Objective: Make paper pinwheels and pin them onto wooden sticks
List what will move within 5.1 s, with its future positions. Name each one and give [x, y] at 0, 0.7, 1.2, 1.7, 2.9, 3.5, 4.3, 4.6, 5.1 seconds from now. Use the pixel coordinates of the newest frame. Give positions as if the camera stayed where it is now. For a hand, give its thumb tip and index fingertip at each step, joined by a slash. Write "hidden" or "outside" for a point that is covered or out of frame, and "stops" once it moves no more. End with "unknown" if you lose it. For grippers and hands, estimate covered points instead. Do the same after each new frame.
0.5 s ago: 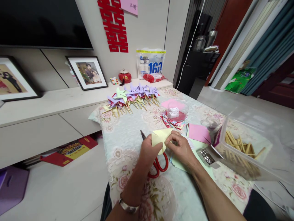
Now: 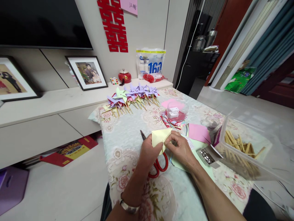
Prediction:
yellow paper pinwheel: [161, 138] [165, 145] [168, 148] [169, 145] [160, 136] [158, 136] [160, 137] [161, 137] [159, 140]
left hand: [163, 143]/[162, 135] [161, 149]/[164, 141] [164, 149]/[174, 141] [168, 144]/[172, 133] [162, 137]/[160, 133] [160, 138]/[158, 134] [162, 141]/[161, 136] [163, 143]/[163, 137] [165, 142]/[162, 138]
right hand: [167, 143]/[167, 146] [170, 139]/[170, 122] [167, 149]/[165, 125] [170, 147]/[167, 124] [171, 136]/[173, 124] [166, 144]/[162, 143] [164, 144]/[165, 147] [166, 144]/[168, 148] [167, 144]/[168, 148]

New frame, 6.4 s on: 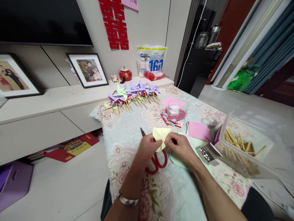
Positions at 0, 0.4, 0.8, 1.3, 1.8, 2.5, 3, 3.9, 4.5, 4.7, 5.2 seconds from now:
yellow paper pinwheel: [161, 137] [161, 137] [161, 137] [163, 138] [166, 143] [168, 141] [171, 135] [157, 136] [157, 135] [158, 135] [160, 137]
left hand: [165, 142]/[165, 138] [165, 142]/[165, 139] [165, 142]/[165, 139] [165, 142]/[165, 139] [163, 146]/[165, 146] [166, 144]/[164, 145] [174, 138]/[172, 134] [160, 135]/[159, 132] [159, 136]/[159, 133] [160, 137]/[160, 133] [162, 139]/[162, 135]
right hand: [167, 142]/[169, 146] [168, 142]/[170, 146] [168, 142]/[170, 146] [172, 134]/[171, 134] [168, 143]/[165, 127] [170, 143]/[165, 127] [172, 135]/[172, 126] [166, 139]/[163, 137] [164, 142]/[161, 143] [163, 142]/[162, 144] [164, 140]/[165, 143]

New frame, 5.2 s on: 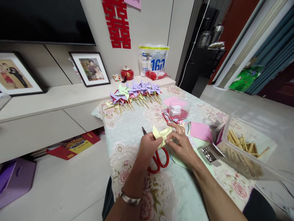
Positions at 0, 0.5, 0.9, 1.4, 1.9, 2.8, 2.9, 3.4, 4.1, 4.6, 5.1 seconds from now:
yellow paper pinwheel: [162, 136] [161, 138] [163, 138] [163, 138] [166, 143] [169, 148] [169, 144] [167, 138] [160, 138] stops
left hand: [164, 138]/[164, 134] [166, 141]/[166, 136] [165, 142]/[165, 139] [165, 142]/[166, 140] [168, 145]/[169, 143] unknown
right hand: [166, 139]/[167, 142] [166, 141]/[167, 144] [166, 141]/[168, 144] [166, 142]/[168, 145] [173, 139]/[172, 123] [172, 149]/[164, 128] [171, 146]/[167, 125] [170, 138]/[171, 122] [170, 138]/[168, 129] [168, 144]/[165, 143] [166, 142]/[166, 144]

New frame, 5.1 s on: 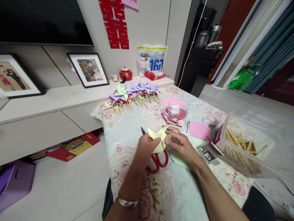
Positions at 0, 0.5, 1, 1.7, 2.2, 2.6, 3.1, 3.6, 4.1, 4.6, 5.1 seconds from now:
right hand: [165, 141]/[164, 144] [166, 141]/[166, 144] [166, 142]/[166, 145] [166, 139]/[166, 143] [167, 139]/[166, 143] [172, 134]/[170, 133] [213, 154]/[211, 160] [215, 155]/[208, 157] [214, 152]/[211, 157] [209, 150]/[204, 152] [210, 150]/[210, 155]

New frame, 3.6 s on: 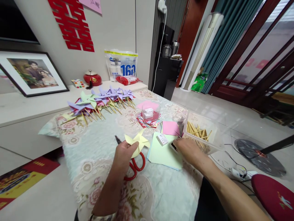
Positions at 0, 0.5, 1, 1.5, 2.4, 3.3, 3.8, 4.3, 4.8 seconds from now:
yellow paper pinwheel: [138, 143] [138, 143] [138, 143] [138, 142] [122, 137] [121, 137] [120, 137] [119, 136] [116, 137]
left hand: [140, 143]/[138, 141] [141, 142]/[139, 141] [141, 143]/[139, 141] [141, 142]/[139, 141] [123, 137]/[122, 139] [123, 137]/[124, 142] [122, 139]/[122, 140] [121, 138]/[121, 140] [119, 138]/[120, 140]
right hand: [182, 147]/[178, 149] [180, 144]/[179, 149] [178, 144]/[175, 146] [178, 143]/[178, 148] [128, 154]/[129, 153] [120, 161]/[123, 161] [125, 162]/[124, 163] [125, 163]/[126, 164] [120, 167]/[122, 165]

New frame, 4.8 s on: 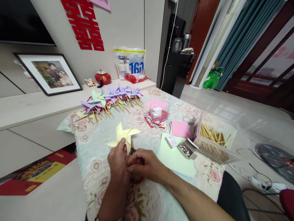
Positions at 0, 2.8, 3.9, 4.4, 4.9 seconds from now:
small metal thumbtack: hidden [141, 152] [147, 141] [151, 139] [151, 137]
right hand: [127, 170]/[129, 168] [144, 152]/[145, 150] [150, 145]/[148, 136] [149, 139]/[150, 135] [151, 138]/[151, 133]

